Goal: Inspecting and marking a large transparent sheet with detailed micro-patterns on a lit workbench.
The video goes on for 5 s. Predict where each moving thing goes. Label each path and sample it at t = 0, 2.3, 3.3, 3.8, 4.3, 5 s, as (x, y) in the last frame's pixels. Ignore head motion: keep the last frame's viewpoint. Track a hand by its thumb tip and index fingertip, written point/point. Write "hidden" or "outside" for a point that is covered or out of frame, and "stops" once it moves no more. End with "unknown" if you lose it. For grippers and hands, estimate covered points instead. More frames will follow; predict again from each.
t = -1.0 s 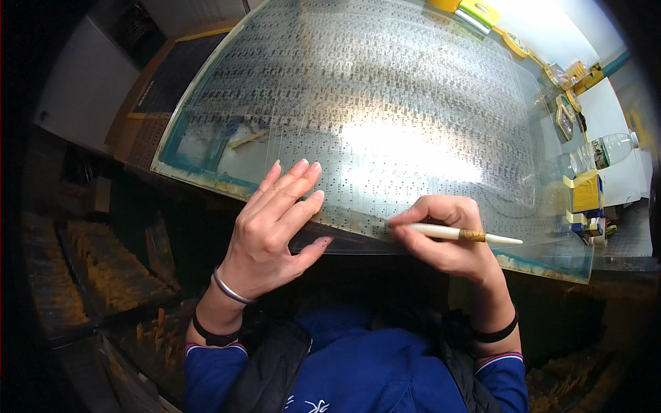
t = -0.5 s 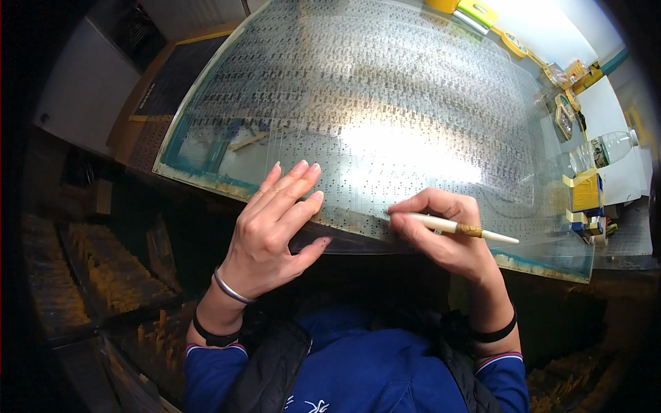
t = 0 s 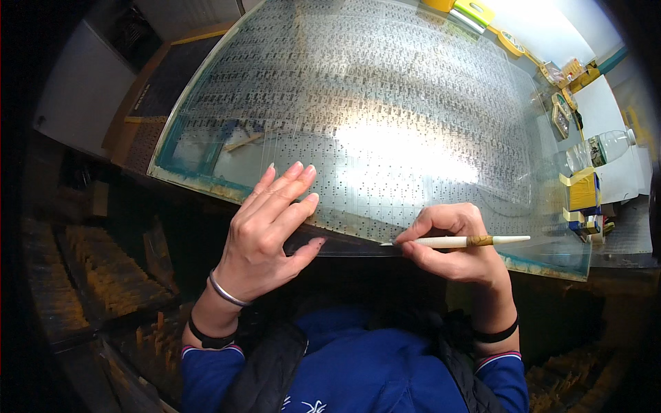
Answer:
white craft knife with tape band: (458, 242) (483, 206) (469, 200) (451, 197) (451, 200) (455, 216)
right hand: (410, 243)/(406, 240) (444, 190)/(437, 185) (418, 189)/(414, 184) (404, 189)/(400, 185) (401, 189)/(397, 184) (409, 221)/(406, 222)

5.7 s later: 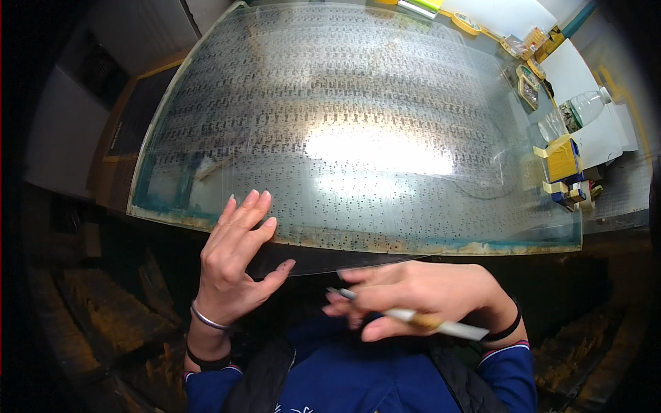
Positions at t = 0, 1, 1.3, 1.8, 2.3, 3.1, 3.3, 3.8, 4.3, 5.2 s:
white craft knife with tape band: (411, 317) (480, 206) (470, 211) (469, 209) (468, 206) (476, 208) (472, 211) (493, 184) (403, 317) (418, 218)
large transparent patterned sheet: (362, 139) (371, 141) (371, 141) (371, 141) (371, 141) (371, 141) (371, 141) (356, 127) (348, 118) (333, 123)
left hand: (283, 263)/(275, 223) (287, 279)/(276, 226) (285, 276)/(273, 225) unknown
right hand: (371, 329)/(362, 306) (442, 189)/(429, 182) (427, 196)/(424, 191) (429, 195)/(423, 192) (428, 197)/(423, 195) (432, 199)/(427, 197) (428, 203)/(423, 200) (469, 157)/(466, 140) (364, 338)/(346, 317) (364, 216)/(363, 212)

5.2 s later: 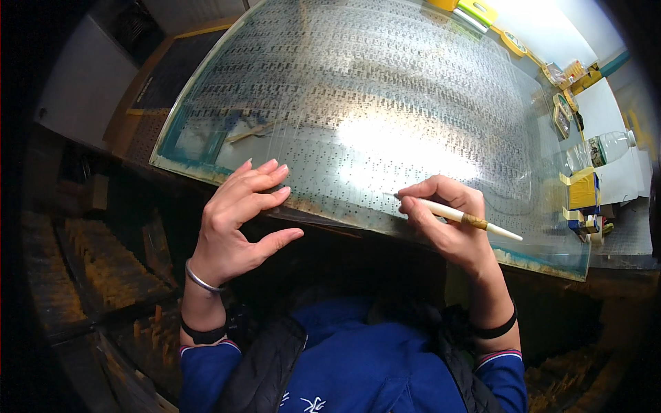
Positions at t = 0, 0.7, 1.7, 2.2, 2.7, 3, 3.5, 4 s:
white craft knife with tape band: (458, 216) (449, 214) (552, 226) (547, 230) (556, 246) stops
large transparent patterned sheet: (395, 108) (395, 108) (425, 111) (427, 108) (394, 78) (380, 75) (369, 62) (385, 79)
right hand: (406, 205)/(405, 200) (396, 202)/(393, 198) (538, 197)/(531, 190) (532, 201)/(526, 194) (551, 212)/(546, 202) stops

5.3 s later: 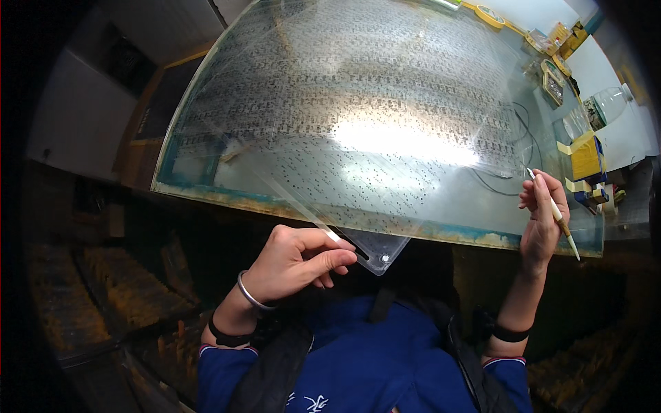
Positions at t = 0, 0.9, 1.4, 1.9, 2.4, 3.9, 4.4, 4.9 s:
white craft knife with tape band: (557, 213) (557, 216) (559, 217) (488, 223) (482, 205) (464, 204) (462, 204) (494, 197)
large transparent patterned sheet: (367, 116) (371, 116) (367, 125) (379, 122) (372, 124) stops
left hand: (345, 254)/(351, 249) (306, 205)/(301, 194) (373, 266)/(364, 216) (403, 275)/(403, 228) (346, 250)/(338, 198) unknown
right hand: (542, 179)/(535, 170) (541, 181)/(536, 173) (545, 182)/(539, 172) (449, 198)/(444, 187) (438, 186)/(434, 181) (414, 191)/(411, 185) (418, 194)/(412, 188) (451, 180)/(447, 175)

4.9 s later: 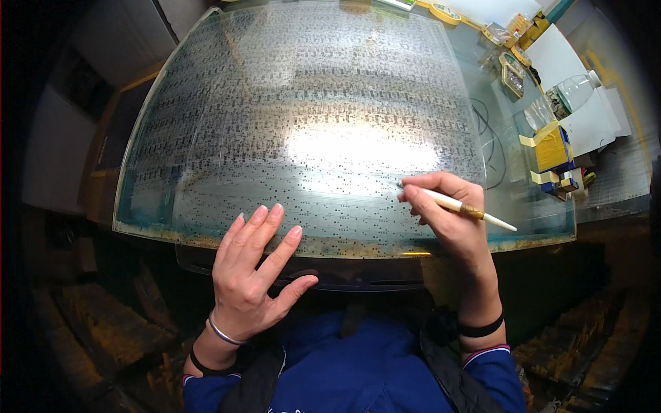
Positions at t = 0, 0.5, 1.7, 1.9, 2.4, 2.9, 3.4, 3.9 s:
white craft knife with tape band: (455, 205) (426, 203) (440, 194) (394, 293) (479, 273) (443, 209) stops
large transparent patterned sheet: (322, 145) (327, 146) (333, 139) (333, 134) (340, 121) stops
right hand: (409, 193)/(404, 188) (375, 191)/(372, 184) (409, 164)/(410, 145) (361, 296)/(352, 269) (464, 259)/(411, 248) (394, 198)/(389, 194) (393, 202)/(388, 203) (393, 205)/(387, 207)

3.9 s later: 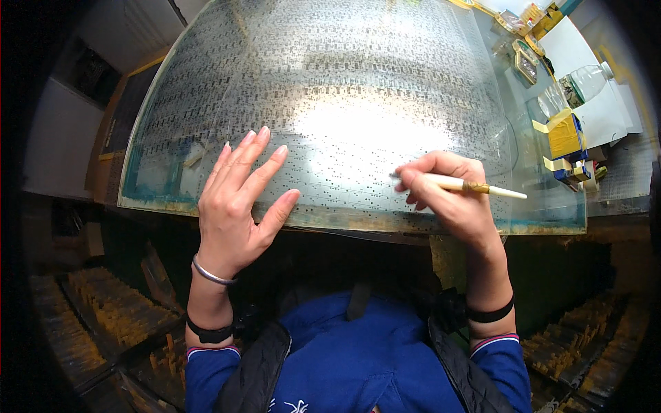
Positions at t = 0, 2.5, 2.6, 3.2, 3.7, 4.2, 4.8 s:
white craft knife with tape band: (459, 185) (541, 202) (538, 204) (406, 342) (462, 319) (528, 226) (517, 226)
large transparent patterned sheet: (351, 99) (351, 99) (351, 99) (363, 103) (376, 104) stops
right hand: (405, 177)/(399, 179) (522, 161)/(504, 156) (525, 159)/(508, 153) (378, 358)/(374, 336) (426, 331)/(415, 309) (502, 201)/(490, 190) (481, 210)/(476, 204)

